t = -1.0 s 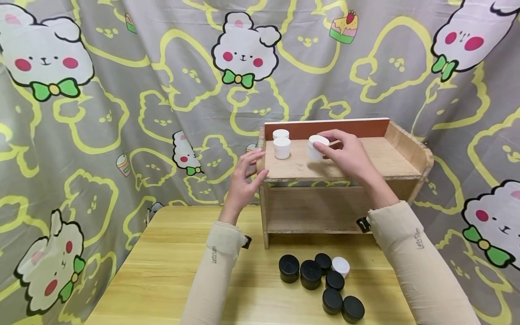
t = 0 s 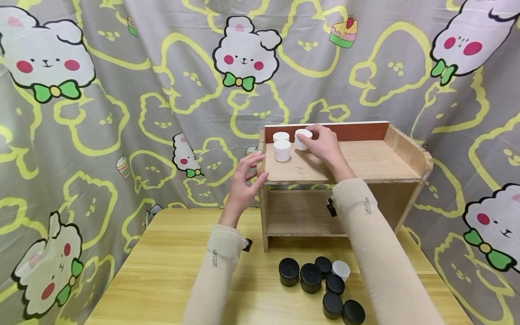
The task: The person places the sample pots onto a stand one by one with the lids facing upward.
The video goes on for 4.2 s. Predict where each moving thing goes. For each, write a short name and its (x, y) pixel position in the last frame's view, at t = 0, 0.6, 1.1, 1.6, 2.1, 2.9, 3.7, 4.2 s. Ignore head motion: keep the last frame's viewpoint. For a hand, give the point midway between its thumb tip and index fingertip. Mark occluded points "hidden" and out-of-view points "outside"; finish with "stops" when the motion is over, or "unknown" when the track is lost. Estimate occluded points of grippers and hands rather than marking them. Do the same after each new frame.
right hand: (303, 132) (302, 131) (301, 132) (300, 132) (300, 133) (300, 133) (305, 118) (307, 139)

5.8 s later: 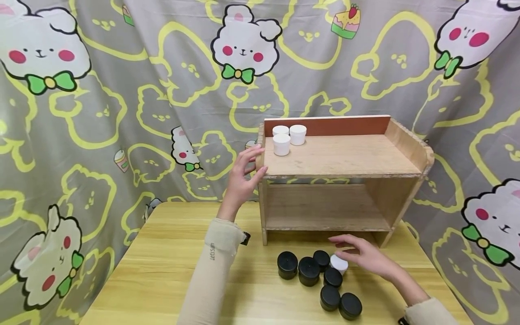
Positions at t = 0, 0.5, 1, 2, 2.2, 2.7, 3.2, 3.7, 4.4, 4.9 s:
small white sample pot: (339, 264) (339, 264) (339, 264) (339, 262) (340, 260) (341, 257) (339, 255) (334, 249) (332, 242) (331, 227)
right hand: (334, 248) (344, 258) (344, 261) (341, 265) (342, 264) (343, 260) (340, 258) (336, 251) (334, 244) (333, 228)

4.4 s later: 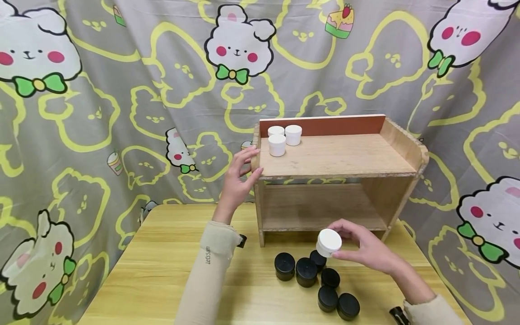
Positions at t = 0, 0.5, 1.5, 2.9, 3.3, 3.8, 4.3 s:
small white sample pot: (328, 243) (326, 228) (324, 186) (307, 145) (301, 141) (297, 141) (296, 144)
right hand: (331, 244) (329, 229) (326, 185) (308, 142) (302, 137) (297, 136) (298, 139)

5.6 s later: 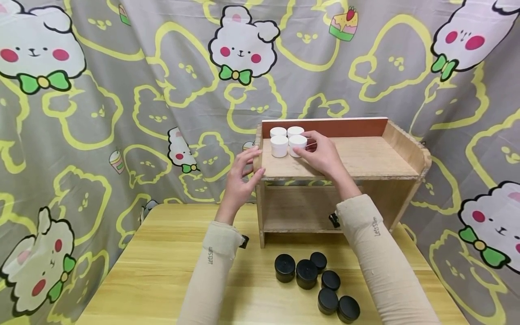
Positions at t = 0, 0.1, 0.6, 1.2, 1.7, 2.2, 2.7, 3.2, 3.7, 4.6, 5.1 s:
right hand: (299, 142) (299, 142) (299, 142) (300, 141) (322, 151) (339, 194) (340, 227) (328, 245) (321, 253) (318, 260) (317, 259)

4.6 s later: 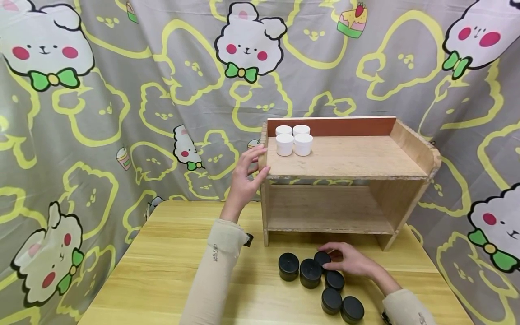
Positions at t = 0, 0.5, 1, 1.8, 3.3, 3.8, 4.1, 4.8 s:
small black sample pot: (322, 260) (322, 259) (324, 254) (326, 249) (319, 233) (316, 224) (317, 216) (329, 183)
right hand: (322, 260) (322, 259) (324, 253) (326, 247) (319, 232) (318, 223) (320, 214) (334, 182)

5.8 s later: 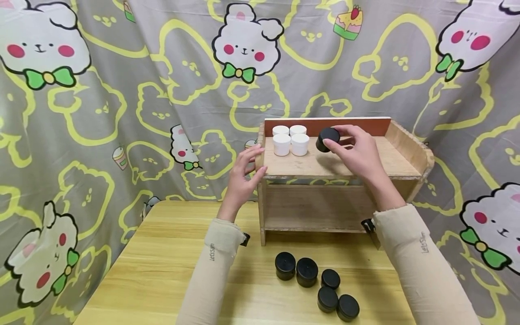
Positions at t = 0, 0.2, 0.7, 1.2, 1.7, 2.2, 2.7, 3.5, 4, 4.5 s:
small black sample pot: (328, 140) (325, 136) (322, 130) (321, 131) (318, 135) stops
right hand: (329, 134) (328, 129) (324, 123) (324, 123) (320, 128) stops

